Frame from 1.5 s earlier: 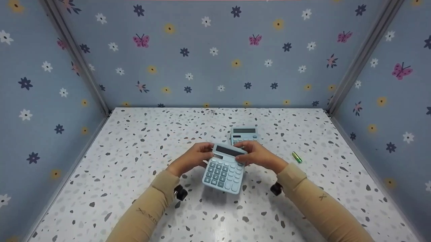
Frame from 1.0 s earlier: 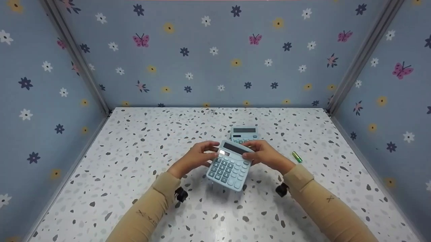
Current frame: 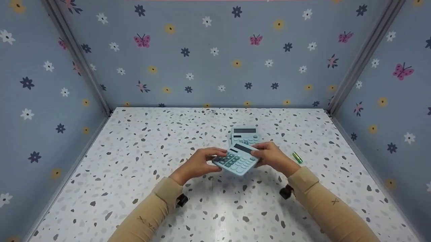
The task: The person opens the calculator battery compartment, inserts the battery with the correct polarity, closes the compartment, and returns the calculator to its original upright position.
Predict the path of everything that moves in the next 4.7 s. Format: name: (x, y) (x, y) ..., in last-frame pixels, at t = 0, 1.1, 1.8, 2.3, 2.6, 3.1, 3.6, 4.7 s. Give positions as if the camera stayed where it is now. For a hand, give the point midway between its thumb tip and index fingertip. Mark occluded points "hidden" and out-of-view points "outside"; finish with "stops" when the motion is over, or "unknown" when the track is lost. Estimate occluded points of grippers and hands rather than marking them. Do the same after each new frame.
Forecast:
light blue calculator: (237, 159) (232, 148) (235, 149) (235, 155) (234, 158) stops
left hand: (220, 160) (214, 147) stops
right hand: (244, 148) (245, 141) (248, 140) (245, 139) (245, 140) (242, 143) (238, 145) (238, 145)

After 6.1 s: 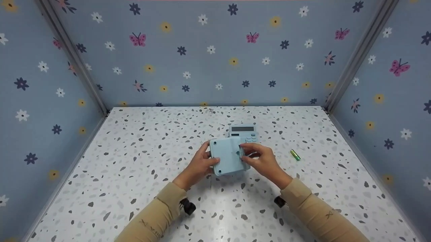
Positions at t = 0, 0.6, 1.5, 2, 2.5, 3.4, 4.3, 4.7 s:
light blue calculator: (229, 156) (226, 155) (222, 156) stops
light blue battery cover: (242, 152) (247, 147) (257, 155) (258, 162) (257, 166) (257, 170) stops
left hand: (215, 146) (211, 145) (205, 146) stops
right hand: (236, 149) (244, 142) (251, 153) (252, 162) (252, 166) (252, 167) (260, 153) (264, 149)

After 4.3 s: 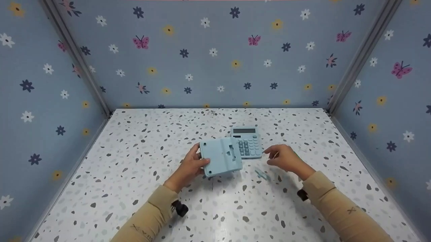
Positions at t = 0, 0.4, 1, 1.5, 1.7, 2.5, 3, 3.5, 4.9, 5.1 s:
green battery: (297, 158) (297, 158) (297, 158) (297, 158) (297, 158) (297, 158) (297, 158) (298, 158) (295, 151) (292, 150)
right hand: (261, 155) (265, 151) (272, 150) (279, 146) (280, 144) (286, 143) (289, 146) (290, 151) (288, 147) (286, 146)

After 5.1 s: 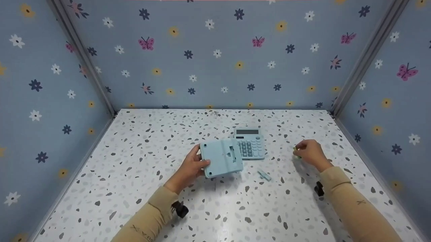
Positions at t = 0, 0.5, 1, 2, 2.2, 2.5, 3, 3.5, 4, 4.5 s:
light blue calculator: (222, 158) (222, 158) (223, 158) (225, 158) (225, 158) (225, 158) (227, 158) (229, 158) stops
green battery: (296, 151) (294, 151) (289, 149) (277, 152) (274, 152) (268, 154) (262, 153) (258, 152) (253, 152) (248, 154)
left hand: (204, 148) (205, 148) (206, 148) (207, 148) (208, 148) (208, 148) (210, 148) (213, 149) (214, 149) (216, 149)
right hand: (289, 147) (285, 145) (282, 144) (270, 145) (267, 147) (262, 149) (255, 149) (251, 148) (248, 147) (244, 147)

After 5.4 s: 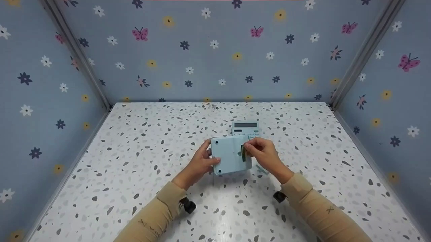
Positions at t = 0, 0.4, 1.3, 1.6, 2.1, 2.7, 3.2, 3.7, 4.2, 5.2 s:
right hand: (240, 143) (242, 141) (241, 144) (241, 144) (241, 144) (243, 146) (252, 150) (254, 156) (252, 163) (252, 167)

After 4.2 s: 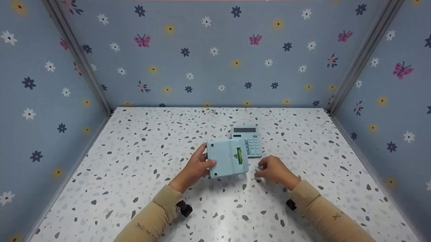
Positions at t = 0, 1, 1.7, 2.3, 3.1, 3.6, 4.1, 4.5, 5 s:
light blue battery cover: (259, 171) (258, 172) (255, 161) (251, 154) (247, 153) (244, 153) stops
right hand: (251, 168) (251, 172) (250, 159) (245, 152) (240, 149) (237, 149) (238, 149) (237, 151) (238, 154)

